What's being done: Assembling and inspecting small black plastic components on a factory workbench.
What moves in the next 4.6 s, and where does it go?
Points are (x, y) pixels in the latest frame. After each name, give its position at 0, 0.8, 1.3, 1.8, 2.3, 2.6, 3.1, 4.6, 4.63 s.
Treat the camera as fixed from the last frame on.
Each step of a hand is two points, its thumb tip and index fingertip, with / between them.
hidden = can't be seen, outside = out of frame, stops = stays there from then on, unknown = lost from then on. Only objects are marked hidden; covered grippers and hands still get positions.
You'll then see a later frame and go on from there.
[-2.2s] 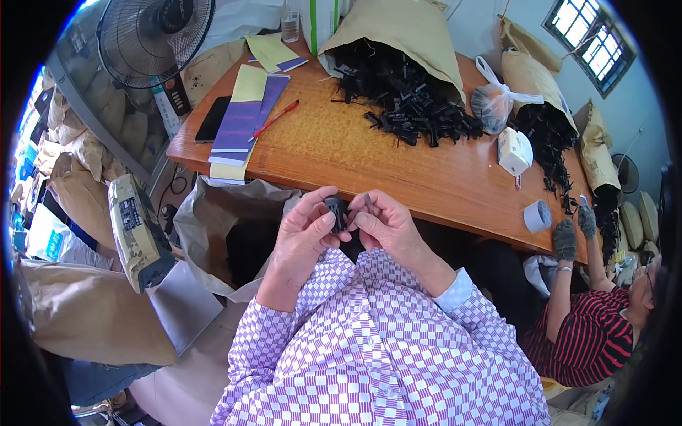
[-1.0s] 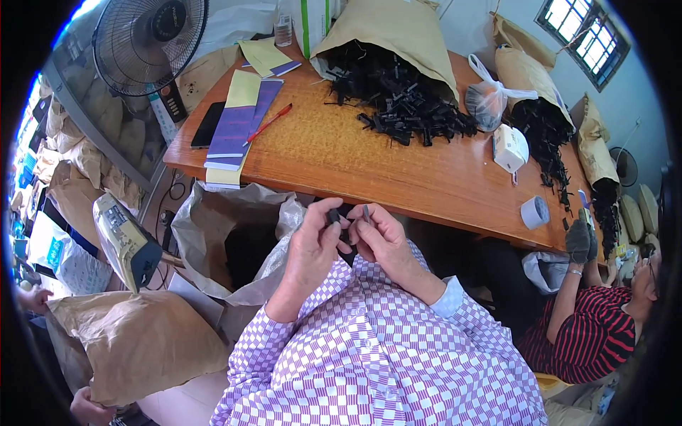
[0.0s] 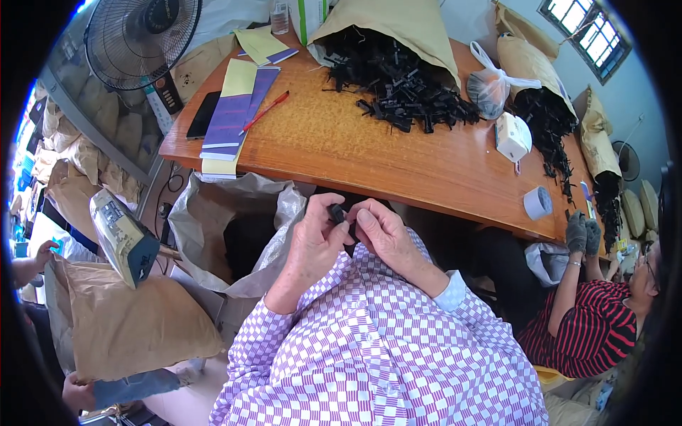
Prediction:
black plastic component: (337, 213) (328, 200) hidden hidden hidden hidden hidden hidden hidden
black plastic component: hidden hidden (401, 120) (394, 128) (373, 139) (372, 137) (356, 138) (346, 133) (347, 134)
left hand: (344, 227)/(340, 201) (333, 209)/(329, 191) (262, 208)/(260, 191) (356, 156)/(362, 155) (351, 139)/(368, 146) (346, 137)/(369, 142) (353, 152)/(354, 146) (337, 142)/(337, 138) (337, 142)/(337, 139)
right hand: (356, 217)/(350, 220) (337, 204)/(334, 203) (388, 140)/(389, 132) (403, 143)/(403, 139) (384, 177)/(375, 159) (378, 179)/(371, 157) (373, 173)/(370, 149) (366, 157)/(362, 149) (365, 157)/(362, 149)

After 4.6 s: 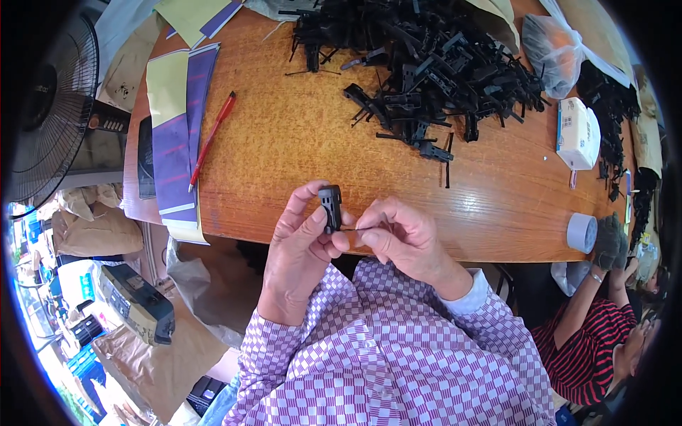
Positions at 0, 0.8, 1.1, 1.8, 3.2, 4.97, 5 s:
small metal blade tool: (386, 220) (342, 230) (328, 232) hidden (343, 204) (345, 219) (344, 220)
black plastic component: (330, 208) (317, 227) (311, 234) hidden hidden hidden hidden
black plastic component: (436, 152) (436, 152) (436, 152) (432, 150) (336, 201) (333, 217) (333, 218)
left hand: (319, 209)/(321, 183) (333, 242)/(324, 210) (327, 242)/(315, 220) (302, 249)/(289, 221) (344, 212)/(339, 187) (347, 231)/(338, 208) (347, 231)/(338, 208)
right hand: (365, 232)/(361, 215) (339, 233)/(340, 234) (332, 236)/(331, 235) (430, 162)/(441, 145) (344, 206)/(338, 186) (350, 224)/(348, 227) (350, 224)/(347, 226)

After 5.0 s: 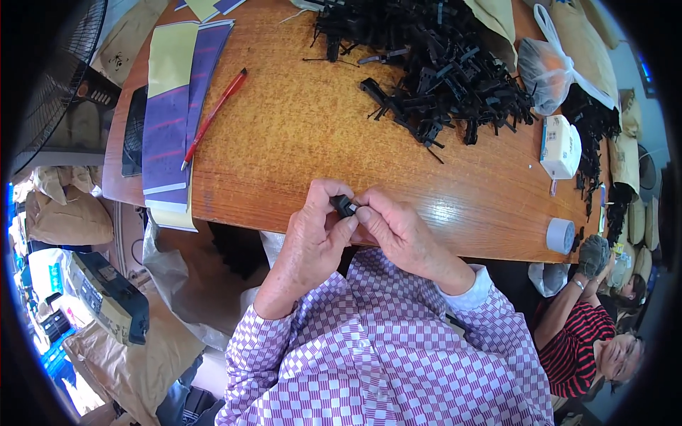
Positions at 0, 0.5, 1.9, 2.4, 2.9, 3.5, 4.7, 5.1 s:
small metal blade tool: (354, 208) hidden (365, 198) (359, 203) (373, 198) (407, 186) (350, 201) hidden
black plastic component: (342, 206) (365, 202) hidden hidden hidden (368, 224) hidden hidden
black plastic component: (427, 135) (427, 135) (352, 196) (349, 205) (364, 199) (364, 188) (344, 199) (358, 196)
left hand: (354, 220)/(348, 195) (365, 198)/(361, 193) (371, 204)/(352, 185) (365, 211)/(349, 194) (371, 206)/(365, 187) (365, 184)/(367, 154) (343, 210)/(345, 180) (347, 211)/(353, 188)
right hand: (361, 212)/(355, 215) (416, 172)/(421, 157) (376, 199)/(370, 196) (368, 211)/(365, 206) (377, 206)/(371, 201) (396, 201)/(385, 190) (355, 203)/(343, 183) (358, 203)/(344, 179)

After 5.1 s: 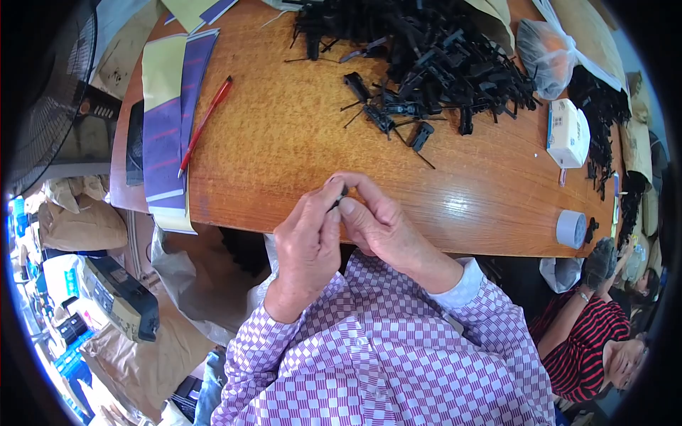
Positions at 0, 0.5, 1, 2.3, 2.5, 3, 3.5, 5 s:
small metal blade tool: hidden hidden hidden (357, 186) (379, 183) (384, 177) (350, 201) (407, 202)
black plastic component: (421, 136) (419, 137) (351, 193) (354, 182) (344, 174) (368, 200) (331, 202) (370, 228)
black plastic component: hidden hidden hidden hidden hidden (379, 119) (379, 119) (380, 179)
left hand: (330, 211)/(334, 188) (237, 246)/(232, 227) (335, 195)/(348, 173) (352, 193)/(350, 167) (342, 183)/(332, 151) (360, 206)/(362, 174) (348, 218)/(339, 185) (382, 188)/(385, 164)
right hand: (339, 203)/(326, 179) (424, 168)/(429, 163) (366, 224)/(368, 218) (362, 191)/(351, 168) (376, 191)/(371, 168) (372, 198)/(371, 195) (354, 204)/(351, 207) (403, 212)/(405, 211)

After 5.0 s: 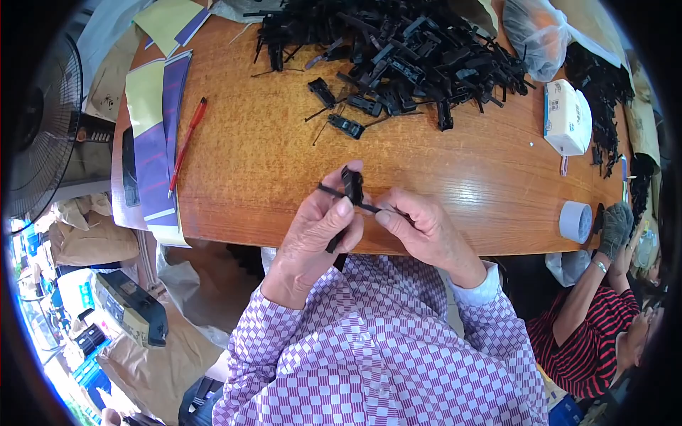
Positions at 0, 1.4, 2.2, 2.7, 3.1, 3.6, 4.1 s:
small metal blade tool: (384, 208) (348, 201) (392, 186) (330, 204) (301, 208) hidden hidden
black plastic component: (336, 241) (308, 223) (348, 249) hidden hidden hidden hidden
black plastic component: (353, 186) (319, 197) (369, 215) (327, 200) (299, 205) hidden hidden
black plastic component: (345, 126) (345, 126) (345, 126) (345, 126) (345, 126) (345, 135) (341, 254)
left hand: (347, 199)/(359, 170) (334, 204)/(323, 184) (368, 215)/(377, 184) (325, 213)/(324, 182) (293, 218)/(289, 195) (219, 262)/(208, 244) (324, 242)/(358, 224)
right hand: (379, 219)/(382, 217) (353, 202)/(348, 193) (382, 203)/(368, 195) (338, 204)/(324, 187) (308, 209)/(299, 184) (356, 151)/(360, 126) (366, 245)/(346, 232)

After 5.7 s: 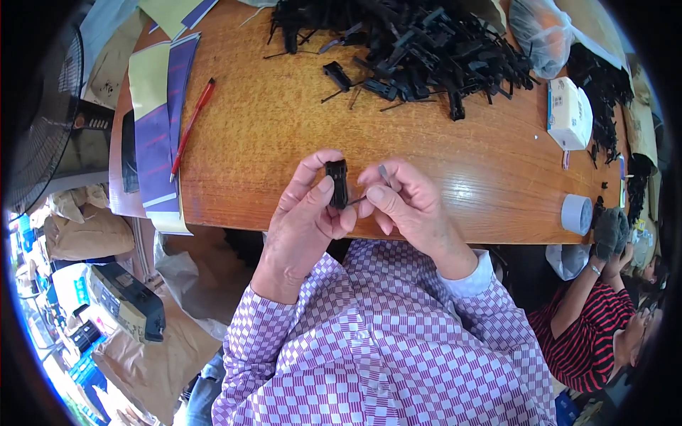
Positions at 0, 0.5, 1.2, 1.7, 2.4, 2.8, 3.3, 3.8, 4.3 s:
small metal blade tool: (385, 176) (398, 174) (339, 189) (361, 180) hidden hidden (348, 204) (354, 191) (418, 174)
black plastic component: (337, 183) (382, 202) (330, 188) (360, 178) (382, 216) (351, 244) (352, 238) (352, 232) (353, 226)
black plastic component: (456, 105) (456, 105) (456, 105) (456, 105) (426, 171) (384, 219) (327, 201) (342, 197) (371, 183)
left hand: (325, 178)/(334, 155) (377, 208)/(384, 173) (335, 199)/(334, 164) (357, 188)/(363, 156) (380, 165)/(396, 179) (380, 207)/(400, 197) (348, 214)/(334, 188) (352, 199)/(345, 182) (363, 183)/(371, 154)
right hand: (372, 191)/(361, 173) (383, 200)/(378, 187) (346, 193)/(332, 179) (364, 183)/(353, 167) (436, 180)/(440, 160) (396, 220)/(387, 194) (352, 207)/(351, 203) (356, 201)/(356, 197) (401, 189)/(394, 179)

